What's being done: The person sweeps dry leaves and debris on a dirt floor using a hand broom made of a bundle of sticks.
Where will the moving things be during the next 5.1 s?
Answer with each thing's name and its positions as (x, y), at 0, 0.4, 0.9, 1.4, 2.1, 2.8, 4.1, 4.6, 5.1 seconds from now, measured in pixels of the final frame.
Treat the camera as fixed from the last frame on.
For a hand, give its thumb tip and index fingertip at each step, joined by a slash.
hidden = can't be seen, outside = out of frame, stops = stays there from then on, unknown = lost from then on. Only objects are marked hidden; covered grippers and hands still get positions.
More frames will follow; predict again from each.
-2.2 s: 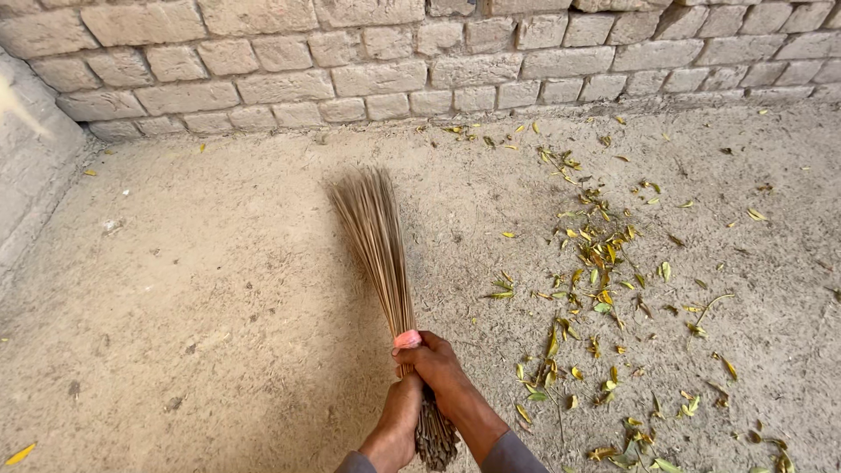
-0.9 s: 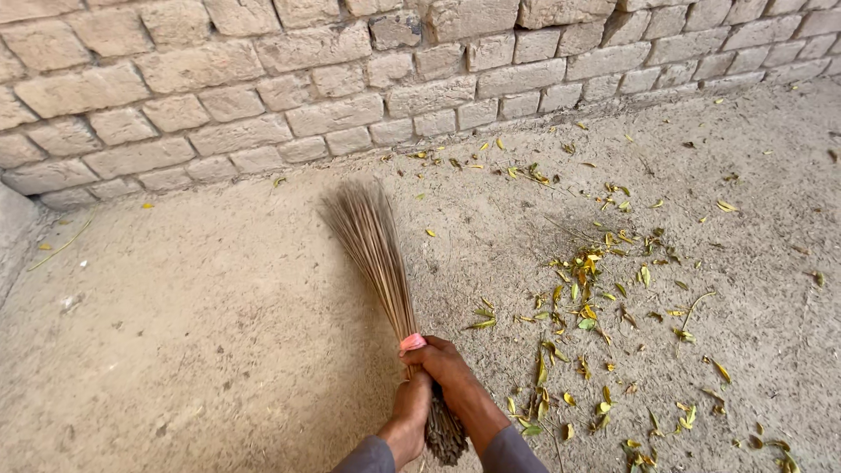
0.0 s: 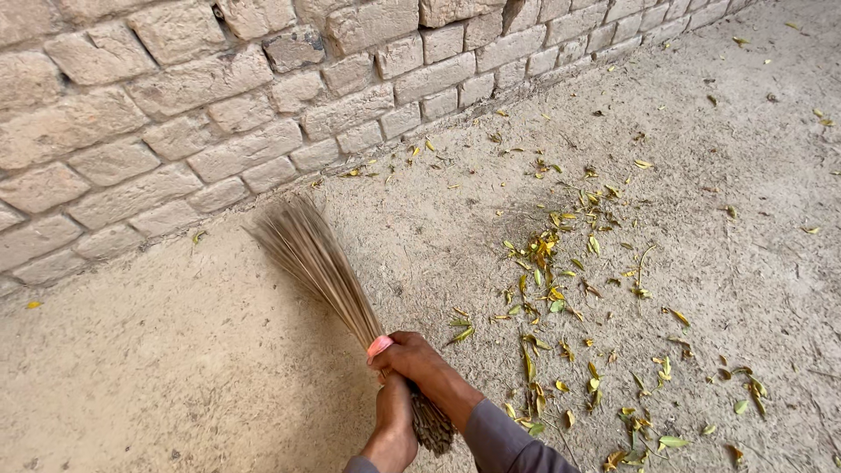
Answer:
stick hand broom with pink band: (355, 315) (528, 272) (434, 288) (427, 276) (530, 285) (591, 351) (581, 410) (604, 440) (495, 379)
pile of dry yellow-green leaves: (545, 263) (576, 265) (572, 248) (572, 248) (572, 248) (640, 336) (750, 405) (765, 397) (779, 426)
left hand: (400, 369)/(419, 377) (499, 324)/(493, 333) (454, 350)/(474, 362) (459, 342)/(478, 353) (531, 364)/(543, 382) (574, 409)/(582, 428) outside outside (512, 464)/outside
right hand: (373, 359)/(377, 346) (500, 307)/(508, 307) (445, 333)/(447, 324) (434, 322)/(438, 309) (522, 328)/(528, 320) (568, 388)/(573, 389) outside/(577, 462) outside (498, 436)/(504, 419)

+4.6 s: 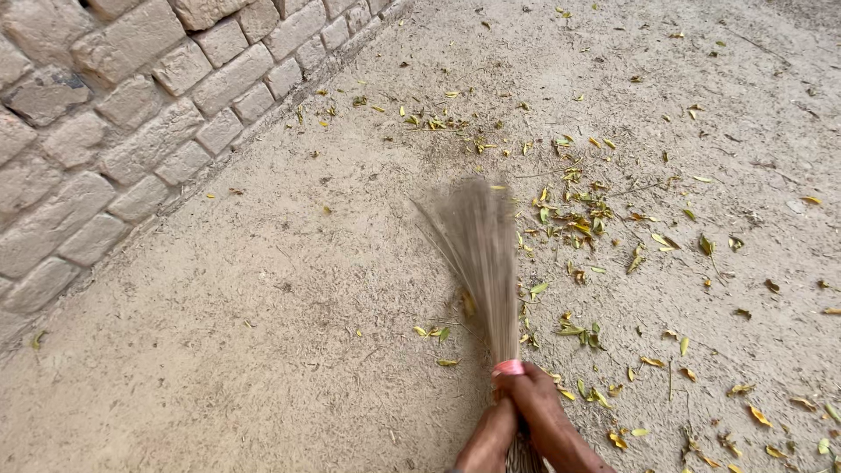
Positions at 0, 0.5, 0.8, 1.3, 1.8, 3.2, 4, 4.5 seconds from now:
stick hand broom with pink band: (499, 322) (400, 319) (376, 322) (517, 265) (343, 274) (466, 191) (385, 182) (427, 146)
pile of dry yellow-green leaves: (576, 230) (590, 245) (590, 245) (596, 227) (633, 220) stops
left hand: (507, 385)/(515, 396) (441, 378)/(458, 386) (407, 376)/(429, 383) (501, 324)/(500, 339) (388, 317)/(404, 329) (440, 225)/(444, 243) (398, 218)/(410, 239) (420, 197)/(437, 220)
right hand: (499, 374)/(504, 369) (415, 361)/(419, 347) (391, 371)/(396, 357) (495, 303)/(499, 303) (355, 316)/(363, 309) (442, 220)/(449, 226) (390, 206)/(392, 211) (421, 165)/(424, 168)

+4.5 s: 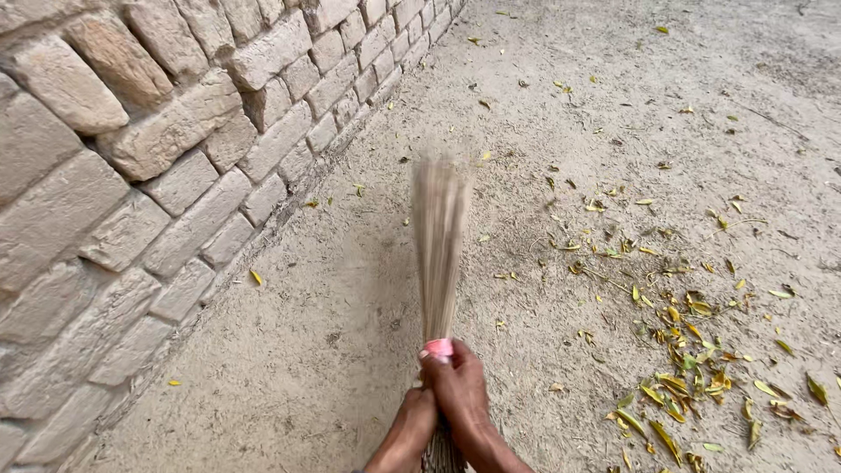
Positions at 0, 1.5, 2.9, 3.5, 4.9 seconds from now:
stick hand broom with pink band: (438, 310) (467, 303) (416, 279) (430, 246) (424, 225)
left hand: (438, 381)/(460, 400) (459, 383)/(468, 402) (444, 364)/(451, 371) (435, 333)/(443, 340) (453, 285)/(456, 294)
right hand: (437, 350)/(439, 342) (453, 345)/(458, 340) (407, 323)/(430, 307) (412, 288)/(429, 273) (425, 263)/(430, 257)

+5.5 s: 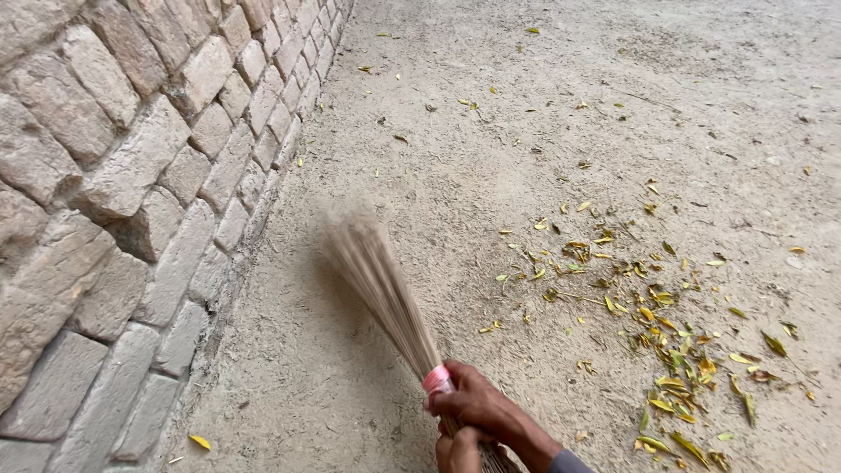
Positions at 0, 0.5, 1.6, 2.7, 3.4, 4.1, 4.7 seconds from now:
stick hand broom with pink band: (415, 343) (545, 344) (583, 339) (528, 319) (526, 326) (569, 376) (644, 460)
pile of dry yellow-green leaves: (664, 328) (665, 339) (651, 313) (669, 346) (669, 346) (669, 346) (742, 398)
left hand: (491, 414)/(495, 413) (561, 442)/(566, 445) (577, 431)/(583, 440) (533, 410)/(534, 422) (514, 417)/(515, 432) (554, 467)/outside outside
right hand: (430, 398)/(433, 378) (530, 388)/(536, 379) (559, 379)/(567, 368) (509, 359)/(518, 350) (498, 365)/(511, 357) (537, 423)/(555, 414) outside

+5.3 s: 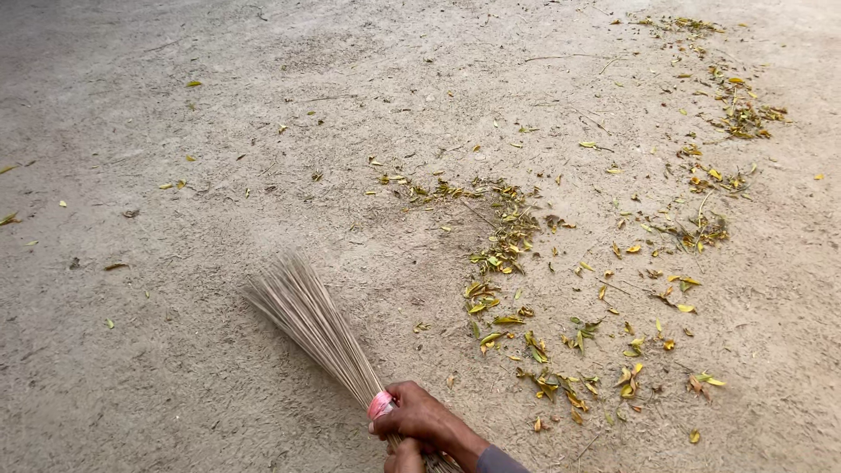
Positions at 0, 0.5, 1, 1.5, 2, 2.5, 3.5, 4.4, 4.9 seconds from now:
stick hand broom with pink band: (355, 374) (428, 297) (511, 330) (651, 437) (553, 331) (540, 352) (569, 399) outside (523, 418)
pile of dry yellow-green leaves: (505, 243) (505, 243) (505, 243) (505, 243) (505, 243) (505, 243) (505, 243) (505, 243) (519, 279)
left hand: (443, 405)/(451, 412) (429, 377)/(432, 385) (497, 436)/(498, 433) outside (536, 422)/(530, 420) (537, 445)/(529, 435) outside outside outside
right hand: (374, 429)/(376, 413) (410, 333)/(415, 327) (481, 376)/(491, 365) (595, 456)/(591, 457) (530, 359)/(528, 362) (523, 370)/(520, 381) (537, 430)/(544, 435) outside (491, 459)/(500, 460)

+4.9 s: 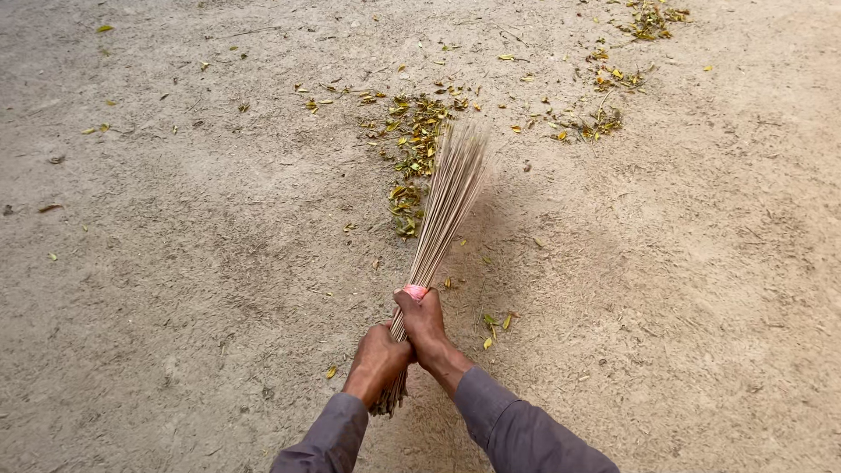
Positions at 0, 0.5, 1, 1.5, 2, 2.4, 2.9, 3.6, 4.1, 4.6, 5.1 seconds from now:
stick hand broom with pink band: (426, 265) (431, 350) (432, 293) (418, 312) (339, 282) (414, 277) (428, 297) (377, 252) (329, 192) (305, 271) (283, 192)
pile of dry yellow-green leaves: (414, 151) (414, 150) (392, 140) (366, 139) (358, 141) (347, 139) (347, 139) (347, 139) (328, 130) (305, 115) (252, 105)
left hand: (412, 350)/(396, 333) (374, 429)/(358, 424) (408, 373)/(389, 366) (391, 409)/(369, 394) (348, 376)/(319, 365) (418, 374)/(376, 341) (391, 389)/(382, 376) (349, 341)/(339, 324) (323, 264)/(312, 259) (233, 327)/(235, 320) (275, 266)/(267, 263)
right hand: (399, 298)/(409, 302) (387, 376)/(401, 378) (402, 316)/(404, 321) (389, 344)/(400, 349) (317, 314)/(324, 317) (386, 309)/(392, 309) (395, 319)/(392, 329) (347, 275)/(352, 283) (307, 214)/(308, 222) (268, 290)/(276, 303) (259, 214)/(263, 223)

